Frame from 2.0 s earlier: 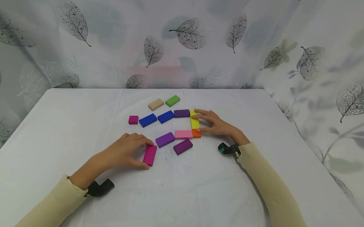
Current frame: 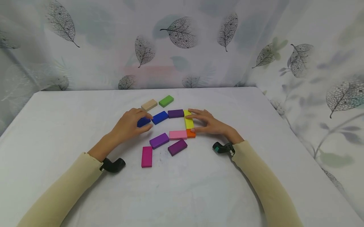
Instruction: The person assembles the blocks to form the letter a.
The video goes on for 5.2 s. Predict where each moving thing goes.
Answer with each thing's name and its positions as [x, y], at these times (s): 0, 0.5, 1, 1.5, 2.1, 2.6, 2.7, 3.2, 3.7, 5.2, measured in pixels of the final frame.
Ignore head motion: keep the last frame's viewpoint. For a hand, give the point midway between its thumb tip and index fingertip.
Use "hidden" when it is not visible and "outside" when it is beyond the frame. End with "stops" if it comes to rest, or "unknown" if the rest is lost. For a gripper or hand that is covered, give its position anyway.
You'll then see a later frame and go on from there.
blue block: [143, 122] [143, 122] [143, 122] [143, 122] [141, 121] [140, 122] [140, 123] [137, 126] [139, 134] [150, 163]
left hand: [153, 123] [158, 120] [158, 118] [153, 119] [145, 121] [144, 123] [144, 123] [144, 127] [146, 134] [157, 164]

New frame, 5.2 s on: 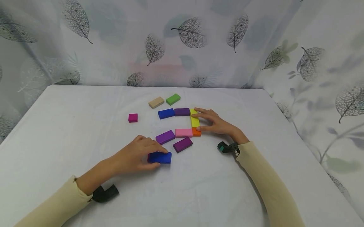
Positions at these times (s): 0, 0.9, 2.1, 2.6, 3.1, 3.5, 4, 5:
blue block: [160, 158] [163, 171] stops
left hand: [164, 160] [167, 173] [167, 173] [170, 171] [176, 165] [180, 155] [181, 149] [187, 150]

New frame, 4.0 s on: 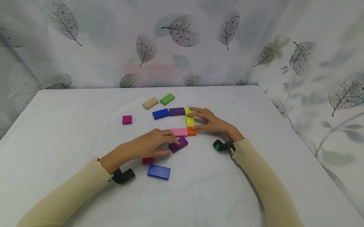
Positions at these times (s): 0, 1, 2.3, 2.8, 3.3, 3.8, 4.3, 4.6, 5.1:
plum purple block: [179, 145] [179, 148] [185, 150] [189, 149] [191, 148] [192, 146] [194, 145] stops
left hand: [176, 150] [182, 150] [187, 152] [191, 151] [192, 150] [189, 150] [189, 150] [189, 150] [187, 146]

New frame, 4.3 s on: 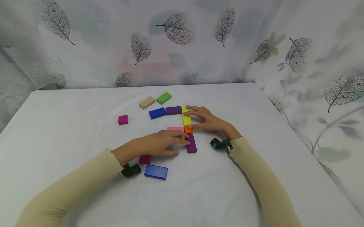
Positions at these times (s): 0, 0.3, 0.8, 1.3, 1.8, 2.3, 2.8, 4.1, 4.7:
left hand: [185, 149] [186, 149] [183, 146] [177, 136] [175, 136] [168, 128] [160, 118] [147, 104] [146, 105]

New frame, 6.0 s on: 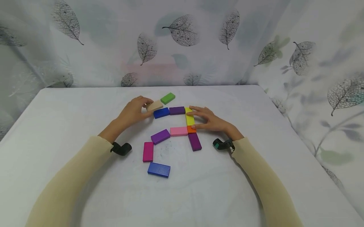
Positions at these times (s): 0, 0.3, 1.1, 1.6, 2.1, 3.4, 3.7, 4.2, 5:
natural wood block: [155, 106] [159, 110] [170, 122] [173, 128] [180, 140] [184, 167] stops
left hand: [153, 108] [158, 110] [169, 124] [173, 130] [179, 142] [185, 169] [184, 169] stops

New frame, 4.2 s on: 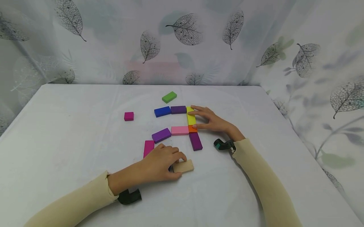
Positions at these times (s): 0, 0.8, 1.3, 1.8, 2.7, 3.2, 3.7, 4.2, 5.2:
small magenta square block: [129, 116] [129, 116] [129, 116] [129, 116] [129, 116] [129, 116] [129, 116] [130, 117] [139, 119]
left hand: [185, 169] [184, 171] [181, 158] [171, 142] [147, 120] [135, 116] [132, 116] [133, 117] [143, 120]

